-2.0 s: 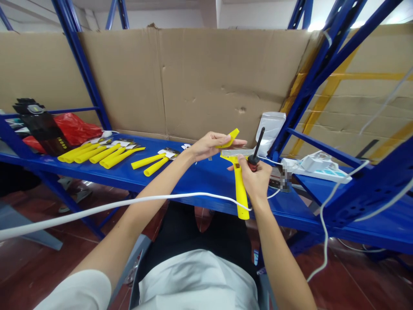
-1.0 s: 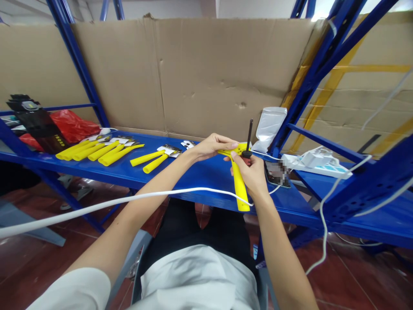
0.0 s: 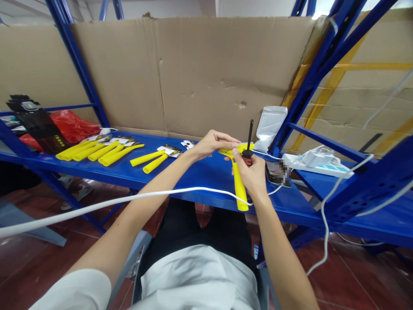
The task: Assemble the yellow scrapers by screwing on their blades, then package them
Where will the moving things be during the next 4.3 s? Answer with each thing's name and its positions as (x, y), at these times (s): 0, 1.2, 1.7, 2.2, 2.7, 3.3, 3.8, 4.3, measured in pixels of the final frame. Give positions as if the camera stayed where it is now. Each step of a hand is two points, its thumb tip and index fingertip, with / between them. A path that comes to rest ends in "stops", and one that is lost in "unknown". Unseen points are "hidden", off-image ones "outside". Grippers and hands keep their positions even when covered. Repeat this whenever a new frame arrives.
yellow scraper handle with blade: (239, 177) (240, 173) (238, 174) (240, 175) (239, 172) (235, 162) (234, 169) (240, 169)
left hand: (240, 147)/(240, 144) (234, 144)/(234, 142) (236, 146)/(237, 141) (235, 147)/(240, 142) (235, 146)/(234, 149) (230, 147)/(231, 149) (227, 150)/(229, 153) (232, 152)/(236, 154)
right hand: (231, 148)/(230, 160) (236, 146)/(234, 156) (232, 149)/(233, 156) (234, 148)/(233, 157) (233, 151)/(231, 163) (235, 150)/(237, 166) stops

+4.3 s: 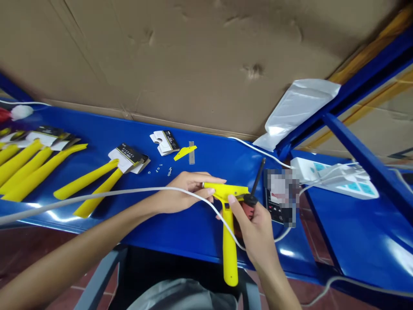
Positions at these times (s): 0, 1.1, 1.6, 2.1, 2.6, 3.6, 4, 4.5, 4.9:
yellow scraper handle with blade: (228, 229) (214, 243) (207, 265) (197, 262) (189, 255) (170, 246) (169, 248) (168, 250) (167, 254)
yellow blade clamp plate: (226, 191) (211, 201) (205, 220) (204, 223) (199, 218) (194, 211) (193, 211) (193, 215) (194, 220)
red and black screwdriver: (250, 197) (282, 213) (295, 191) (269, 166) (205, 190) (211, 182) (210, 184) (209, 186) (204, 196)
left hand: (219, 193)/(227, 185) (203, 204)/(200, 188) (194, 223)/(194, 199) (195, 219)/(192, 198) (191, 216)/(184, 191) (203, 221)/(199, 208) (201, 218)/(200, 212) (201, 224)/(200, 215) (200, 226)/(200, 215)
right hand: (226, 197)/(228, 205) (259, 206)/(259, 205) (283, 199)/(283, 187) (238, 175)/(252, 177) (196, 231)/(218, 200) (189, 214)/(210, 195) (190, 221)/(208, 197) (188, 223)/(207, 197) (189, 235)/(196, 201)

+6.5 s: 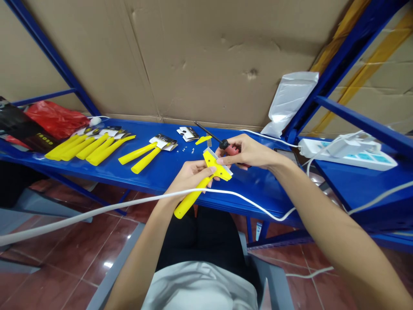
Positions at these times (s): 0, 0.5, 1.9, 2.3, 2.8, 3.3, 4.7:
yellow scraper handle with blade: (197, 189) (197, 188) (196, 189) (196, 190) (195, 186) (161, 189) (175, 188)
yellow blade clamp plate: (217, 166) (215, 164) (215, 164) (215, 165) (206, 157) (154, 160) (179, 162)
red and black screwdriver: (223, 144) (224, 144) (222, 146) (221, 146) (221, 140) (218, 142) (197, 149)
left hand: (219, 167)/(220, 171) (218, 164)/(219, 172) (218, 164)/(219, 169) (219, 168)/(219, 172) (211, 158)/(209, 168) (162, 160)/(164, 167) (183, 164)/(184, 170)
right hand: (215, 165)/(220, 159) (216, 164)/(219, 158) (215, 166)/(237, 155) (217, 170)/(225, 163) (211, 154)/(217, 152) (207, 150)/(217, 151) (196, 155)/(199, 157)

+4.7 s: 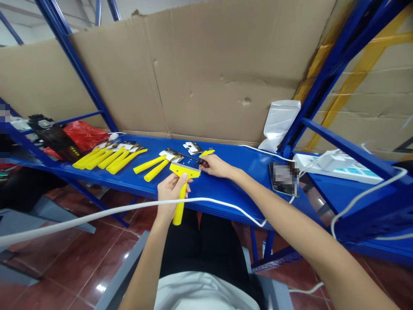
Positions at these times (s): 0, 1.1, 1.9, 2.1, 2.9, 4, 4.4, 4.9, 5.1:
yellow scraper handle with blade: (181, 193) (192, 184) (194, 187) (194, 187) (190, 184) (195, 188) stops
yellow blade clamp plate: (185, 171) (194, 161) (195, 163) (194, 164) (186, 161) (198, 165) (199, 166) stops
red and black screwdriver: (201, 161) (224, 138) (207, 147) (207, 148) (210, 156) (234, 130) (229, 134) (204, 148) (205, 148)
left hand: (189, 173)/(189, 178) (199, 160)/(197, 166) (202, 164)/(202, 169) (202, 164)/(200, 168) (191, 160)/(191, 165) (205, 166)/(202, 171) (206, 166)/(203, 171) (208, 168)/(205, 174) (207, 169)/(206, 174)
right hand: (200, 167)/(202, 168) (208, 143)/(220, 141) (198, 167)/(210, 159) (200, 166)/(206, 163) (206, 172)/(209, 167) (216, 132)/(231, 134) (211, 137)/(226, 138) (195, 166)/(206, 160) (195, 166)/(205, 161)

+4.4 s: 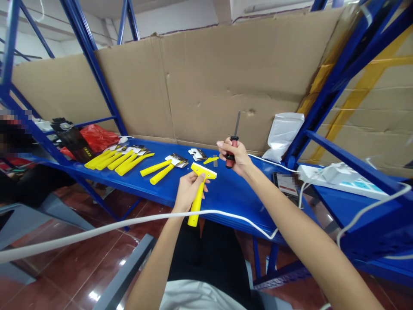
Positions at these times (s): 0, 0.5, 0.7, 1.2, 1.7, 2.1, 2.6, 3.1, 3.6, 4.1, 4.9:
yellow scraper handle with blade: (198, 194) (199, 195) (198, 195) (198, 196) (198, 196) (198, 196) (199, 195) (207, 179) (191, 188) (184, 188) (190, 189)
yellow blade clamp plate: (203, 171) (204, 173) (205, 173) (206, 174) (207, 175) (207, 174) (210, 174) (213, 172) hidden hidden hidden
red and black screwdriver: (234, 142) (209, 155) (210, 155) (211, 156) (210, 157) (210, 157) (214, 154) (217, 152) (217, 154) (212, 166) (212, 167)
left hand: (210, 172)/(207, 177) (212, 174)/(209, 179) (211, 174)/(209, 180) (212, 176)/(210, 180) (212, 176)/(210, 181) (211, 176)/(210, 179) (213, 176)/(206, 171) (205, 187)/(215, 175) (199, 182)/(199, 171) (185, 176)/(184, 162) (193, 177)/(189, 166)
right hand: (216, 145)/(231, 146) (199, 172)/(210, 166) (199, 171)/(209, 167) (201, 175)/(207, 165) (199, 171)/(204, 169) (200, 173)/(210, 168) (205, 171)/(218, 164) (205, 169)/(220, 162) (202, 162)/(215, 163) (208, 178)/(209, 175) (209, 174)/(212, 171)

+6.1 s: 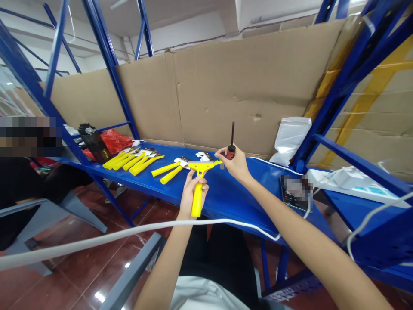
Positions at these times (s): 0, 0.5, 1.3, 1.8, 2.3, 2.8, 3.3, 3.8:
red and black screwdriver: (231, 147) (236, 143) (219, 154) (219, 154) (220, 159) (222, 157) (218, 168) (219, 167)
right hand: (215, 151)/(225, 155) (217, 148)/(229, 152) (206, 164)/(215, 162) (204, 167)/(213, 163) (205, 166)/(216, 165) (210, 162)/(218, 165) (212, 172)/(212, 172) (213, 173)/(214, 170)

